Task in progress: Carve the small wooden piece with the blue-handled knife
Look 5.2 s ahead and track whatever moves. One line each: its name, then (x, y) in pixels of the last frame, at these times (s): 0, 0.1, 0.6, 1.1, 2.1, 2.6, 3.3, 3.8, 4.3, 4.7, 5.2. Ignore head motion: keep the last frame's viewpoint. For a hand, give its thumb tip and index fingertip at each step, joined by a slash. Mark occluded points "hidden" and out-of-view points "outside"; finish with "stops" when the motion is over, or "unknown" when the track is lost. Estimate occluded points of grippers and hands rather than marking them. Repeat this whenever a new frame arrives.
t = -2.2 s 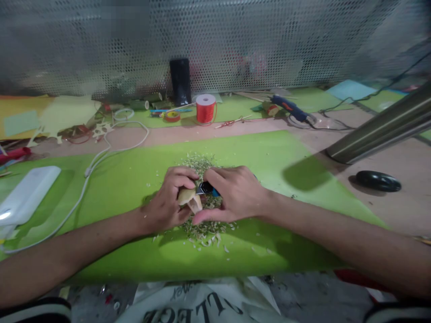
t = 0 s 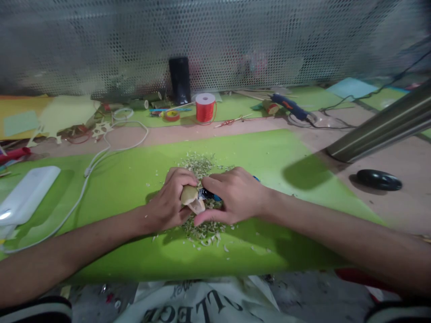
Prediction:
small hollow wooden piece: (191, 197) (192, 198) (190, 191) (191, 196) (188, 194) (190, 196) (189, 191) (190, 193) (189, 195) (185, 206) (185, 205)
left hand: (208, 213)/(201, 187) (208, 214)/(200, 188) (208, 206)/(198, 180) (207, 209)/(201, 185) (207, 214)/(199, 183) (209, 210)/(201, 184) (209, 211)/(199, 180) (209, 209)/(199, 181) (205, 203)/(198, 183) (202, 216)/(195, 193) (206, 218)/(197, 196)
right hand: (194, 226)/(205, 192) (193, 225)/(203, 190) (194, 214)/(209, 194) (193, 223)/(203, 184) (193, 218)/(206, 192) (192, 219)/(205, 189) (194, 213)/(208, 191) (192, 212)/(206, 191) (193, 218)/(208, 186) (187, 231)/(203, 191) (187, 227)/(205, 194)

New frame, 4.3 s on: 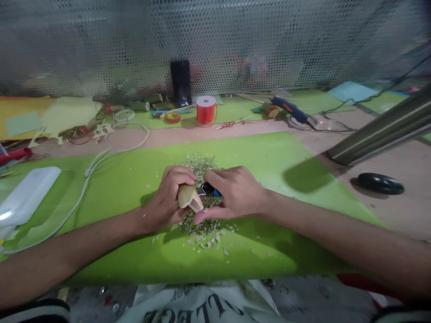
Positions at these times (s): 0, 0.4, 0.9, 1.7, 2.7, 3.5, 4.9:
small hollow wooden piece: (189, 196) (185, 208) (185, 207) (185, 205) (186, 202) (186, 199) (185, 210)
blue-handled knife: (211, 190) (209, 201) (207, 202) (206, 200) (207, 199) (210, 196) (206, 198)
left hand: (205, 205)/(198, 185) (202, 219)/(195, 195) (206, 220)/(197, 198) (207, 215)/(195, 196) (204, 209)/(194, 193) (203, 204)/(193, 190) (208, 223)/(195, 200)
right hand: (193, 220)/(208, 188) (187, 233)/(204, 193) (187, 229)/(205, 196) (188, 224)/(202, 192) (191, 221)/(203, 192) (190, 219)/(210, 192) (186, 230)/(205, 194)

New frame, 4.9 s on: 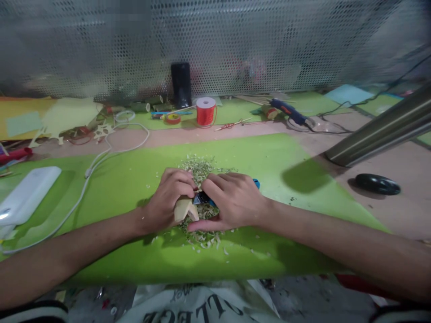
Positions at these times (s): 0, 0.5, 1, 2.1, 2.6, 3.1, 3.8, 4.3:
small hollow wooden piece: (185, 209) (185, 208) (184, 203) (185, 200) (185, 197) (186, 196) stops
left hand: (207, 222)/(195, 200) (206, 220)/(194, 200) (208, 217)/(194, 195) (201, 200)/(192, 192) (201, 200)/(193, 190) (198, 200)/(192, 189) (209, 212)/(194, 188) (200, 201)/(191, 185)
right hand: (186, 229)/(205, 194) (187, 226)/(204, 194) (187, 221)/(203, 193) (187, 213)/(203, 189) (189, 210)/(204, 190) (187, 217)/(204, 188) (189, 210)/(202, 189) (189, 212)/(203, 192)

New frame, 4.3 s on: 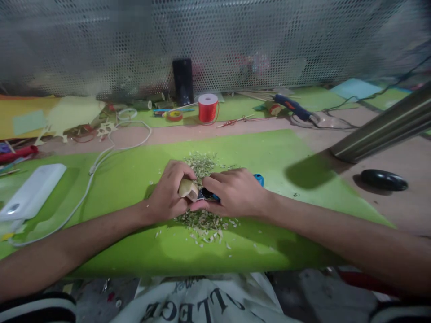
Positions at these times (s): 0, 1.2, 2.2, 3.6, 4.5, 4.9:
small hollow wooden piece: (188, 188) (189, 192) (189, 189) (185, 188) (182, 180) (178, 178)
blue-handled knife: (211, 195) (208, 188) (211, 183) (217, 171) (215, 178) (218, 178)
left hand: (203, 197)/(194, 181) (208, 206)/(197, 185) (203, 198)/(194, 179) (199, 196)/(192, 174) (199, 188)/(194, 177) (200, 185)/(190, 175)
right hand: (192, 207)/(206, 188) (192, 210)/(205, 184) (192, 211)/(206, 180) (207, 177)/(209, 171) (202, 184)/(204, 184) (206, 188)/(213, 189)

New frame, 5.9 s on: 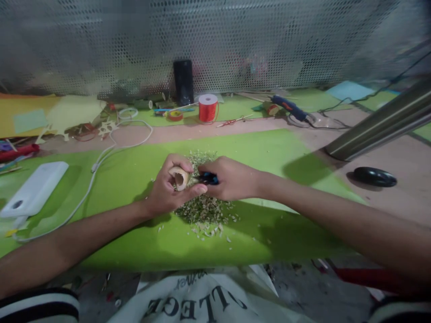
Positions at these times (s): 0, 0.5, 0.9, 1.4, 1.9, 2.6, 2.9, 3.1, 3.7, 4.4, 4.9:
small hollow wooden piece: (178, 178) (179, 186) (182, 192) (183, 194) (184, 197) (182, 195) (180, 196) (180, 195) (182, 196) stops
blue-handled knife: (209, 179) (202, 188) (200, 193) (199, 194) stops
left hand: (204, 189)/(190, 174) (209, 208)/(191, 180) (212, 211)/(193, 187) (215, 208)/(195, 188) (214, 204)/(196, 189) (207, 221)/(193, 188) (203, 225)/(191, 187) (202, 226)/(191, 186) (211, 214)/(193, 189) (210, 209)/(196, 194) (211, 208)/(196, 191)
right hand: (204, 186)/(210, 186) (197, 195)/(197, 186) (199, 200)/(195, 188) (200, 199)/(193, 187) (200, 199)/(194, 188) (190, 204)/(191, 190) (197, 201)/(191, 190) (197, 201)/(190, 189) (192, 204)/(195, 190) (200, 203)/(192, 193) (199, 202)/(193, 189)

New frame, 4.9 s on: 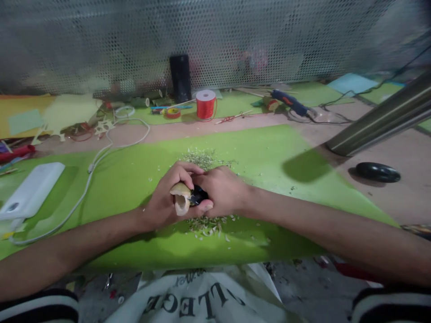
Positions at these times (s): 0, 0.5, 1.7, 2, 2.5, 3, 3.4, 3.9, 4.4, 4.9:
small hollow wooden piece: (181, 197) (181, 190) (182, 199) (180, 192) (181, 194) (182, 200) (183, 199) (175, 190) (176, 177) (176, 177)
blue-handled knife: (199, 196) (202, 188) (200, 195) (202, 192) (201, 194) (199, 196) (199, 195) (208, 192) (210, 170) (213, 176)
left hand: (208, 207)/(193, 190) (212, 207)/(193, 182) (213, 213)/(195, 191) (212, 212)/(193, 187) (213, 214)/(192, 185) (215, 211)/(194, 190) (216, 212)/(195, 189) (206, 206)/(188, 185) (193, 185)/(185, 167) (160, 160)/(186, 154)
right hand: (198, 201)/(191, 188) (196, 192)/(196, 181) (196, 200)/(197, 189) (190, 200)/(195, 187) (194, 202)/(195, 190) (200, 202)/(195, 192) (199, 202)/(195, 192) (203, 197)/(203, 192) (192, 181)/(205, 179) (195, 175)/(202, 180)

